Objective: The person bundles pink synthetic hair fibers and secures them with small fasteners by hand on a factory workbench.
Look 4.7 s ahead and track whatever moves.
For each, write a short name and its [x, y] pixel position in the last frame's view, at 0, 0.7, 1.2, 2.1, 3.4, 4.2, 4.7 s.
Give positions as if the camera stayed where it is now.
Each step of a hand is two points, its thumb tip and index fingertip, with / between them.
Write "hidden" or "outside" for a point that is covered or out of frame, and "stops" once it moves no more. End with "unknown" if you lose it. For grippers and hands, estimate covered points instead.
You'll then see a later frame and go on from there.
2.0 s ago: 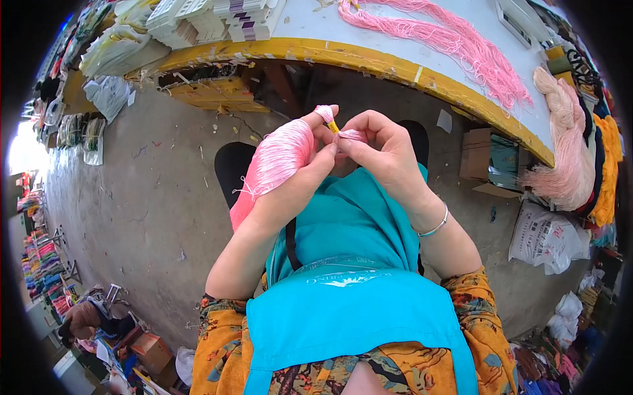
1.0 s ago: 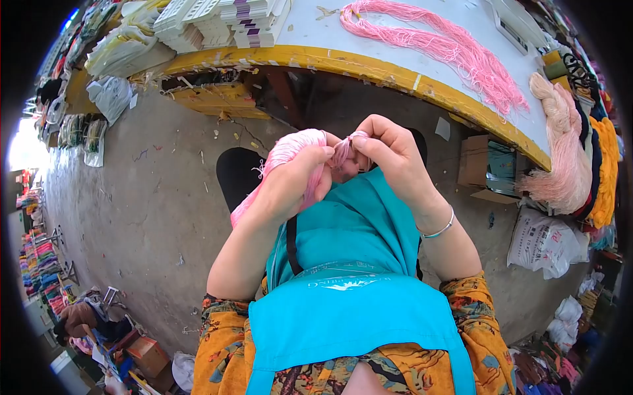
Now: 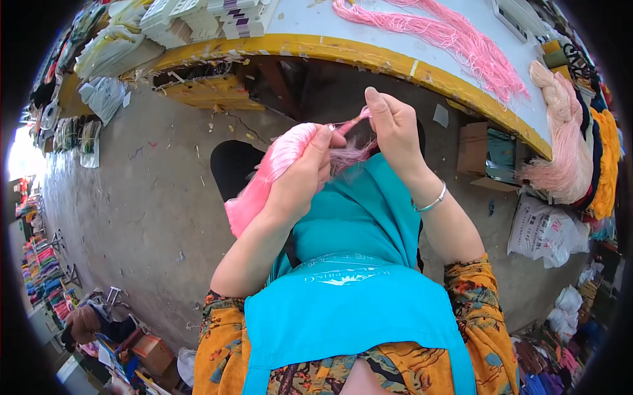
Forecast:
thick pink fiber bundle: [281, 158] [295, 162] [284, 155] [285, 140] [298, 146] [285, 130] [223, 112]
thin pink fiber skein: [354, 120] [360, 112] [375, 128] [361, 140] [352, 163] [391, 137] [377, 135]
left hand: [327, 131]/[341, 145] [343, 158]/[352, 118] [333, 136]/[356, 158] [340, 148]/[343, 145] [348, 152]/[343, 167] [340, 123]/[344, 124] [256, 86]/[257, 83]
right hand: [369, 92]/[367, 121] [365, 125]/[361, 120] [391, 135]/[381, 134] [369, 143]/[363, 150] [376, 167]/[368, 152] [417, 132]/[423, 137] [401, 127]/[406, 133]

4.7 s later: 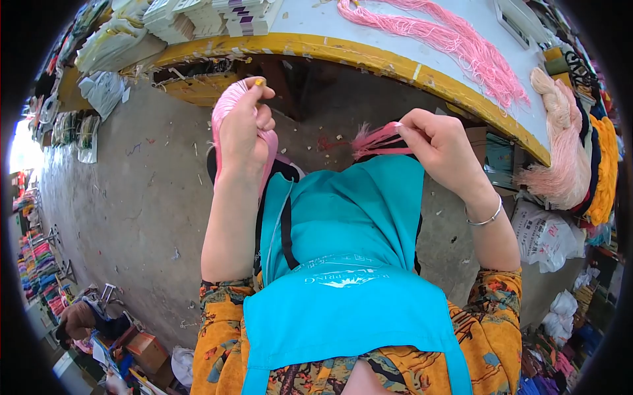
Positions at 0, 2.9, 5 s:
thick pink fiber bundle: [226, 111] [371, 159] hidden
thin pink fiber skein: [381, 138] [435, 97] hidden
left hand: [260, 85]/[261, 82] outside/[509, 27] unknown
right hand: [405, 131]/[410, 137] outside unknown

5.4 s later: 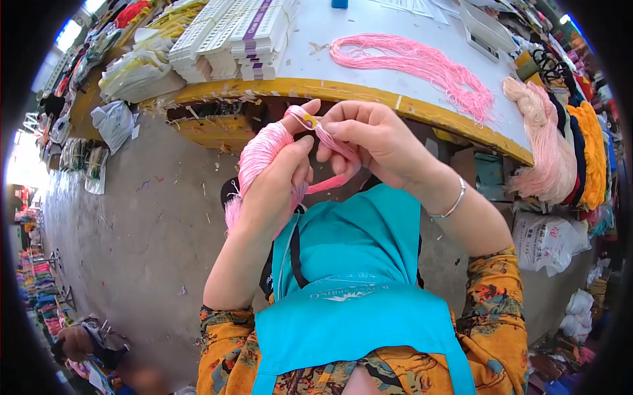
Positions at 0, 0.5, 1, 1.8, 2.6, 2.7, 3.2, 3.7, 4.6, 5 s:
thick pink fiber bundle: [261, 154] [292, 154] [317, 152] [325, 156] [357, 155] [357, 156] [331, 159] [311, 157] [325, 165] [317, 172]
thin pink fiber skein: [331, 143] [333, 132] [371, 143] [392, 140] [388, 156] [389, 158] [360, 143] [353, 147] [365, 144] [369, 143]
left hand: [308, 138]/[315, 111] [337, 140]/[325, 112] [358, 149]/[359, 142] [354, 152]/[357, 158] [370, 158]/[381, 158] [373, 159]/[383, 157] [364, 159]/[371, 136] [351, 155]/[355, 136] [351, 163]/[353, 174] [353, 151]/[364, 164]
right hand: [330, 124]/[322, 134] [354, 149]/[354, 146] [377, 145]/[373, 145] [398, 147]/[394, 145] [474, 164]/[472, 162] [479, 167]/[478, 166] [371, 158]/[368, 147] [364, 156]/[360, 154] [361, 153]/[374, 162] [376, 131]/[376, 148]

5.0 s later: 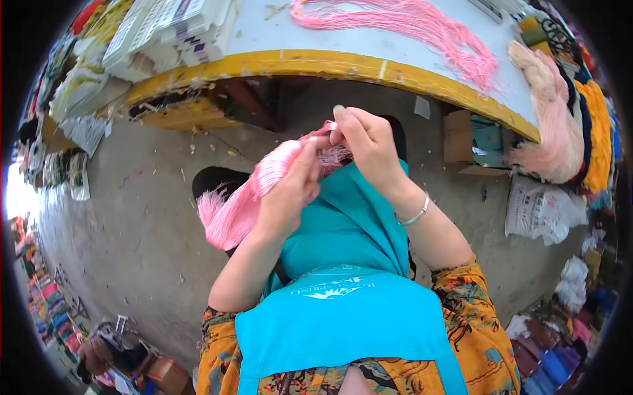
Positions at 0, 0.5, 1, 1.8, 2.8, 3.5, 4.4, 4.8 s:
thick pink fiber bundle: [263, 180] [274, 187] [245, 182] [240, 182] [248, 182] [248, 178] stops
thin pink fiber skein: [328, 133] [327, 136] [317, 145] [306, 161] [315, 166] [307, 167] stops
left hand: [308, 146]/[323, 161] [319, 189]/[322, 145] [298, 163]/[308, 128] [294, 157]/[292, 136] [299, 158]/[300, 159] [294, 154]/[302, 152] [299, 161]/[306, 166] [298, 161]/[306, 167]
right hand: [336, 118]/[338, 138] [324, 151]/[326, 141] [329, 147]/[328, 150] [320, 160]/[318, 168] [313, 168]/[315, 163] [319, 156]/[316, 159] [324, 162]/[321, 166] [319, 166]/[315, 167]

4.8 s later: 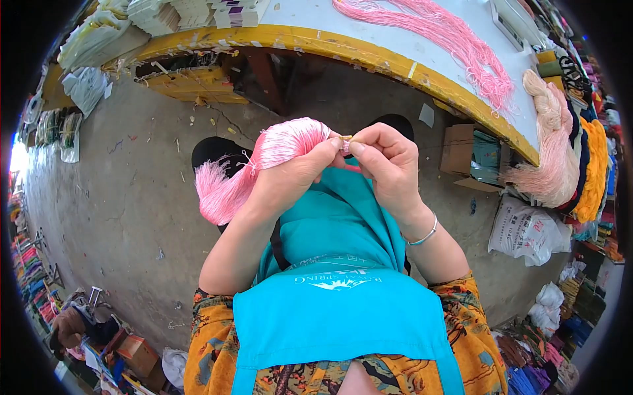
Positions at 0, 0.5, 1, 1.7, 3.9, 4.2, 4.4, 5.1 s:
thick pink fiber bundle: [281, 146] [276, 145] [258, 130] [176, 103] hidden [442, 254] [477, 317] outside
thin pink fiber skein: [346, 148] [347, 141] [373, 119] [402, 82] hidden hidden hidden hidden
left hand: [336, 139]/[341, 147] [330, 133]/[332, 141] [313, 111]/[317, 112] [186, 66]/[223, 45] unknown
right hand: [357, 148]/[352, 148] [371, 137]/[367, 140] [405, 105]/[407, 110] [442, 57]/[437, 64] unknown

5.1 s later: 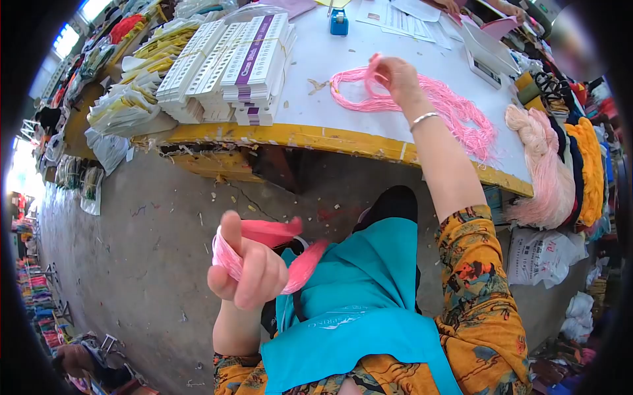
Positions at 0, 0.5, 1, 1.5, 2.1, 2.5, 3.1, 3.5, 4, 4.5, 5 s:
thick pink fiber bundle: [232, 255] [201, 253] [214, 300] [261, 232] [272, 216] [279, 214] [281, 207] [288, 205] [295, 225] [297, 218] [303, 223]
thin pink fiber skein: [376, 73] [475, 88] [360, 159] [311, 208] [316, 205] [317, 197] [316, 199] [321, 195] [336, 206] [335, 188] [331, 185]
left hand: [204, 271]/[233, 198] [111, 280]/[106, 279] [140, 303]/[158, 312] [296, 215]/[300, 190] [307, 208]/[303, 178] [318, 205]/[309, 172] [308, 200]/[314, 201] [322, 197]/[323, 205] [331, 209]/[333, 223] [328, 204]/[335, 210] [336, 219]/[335, 187]

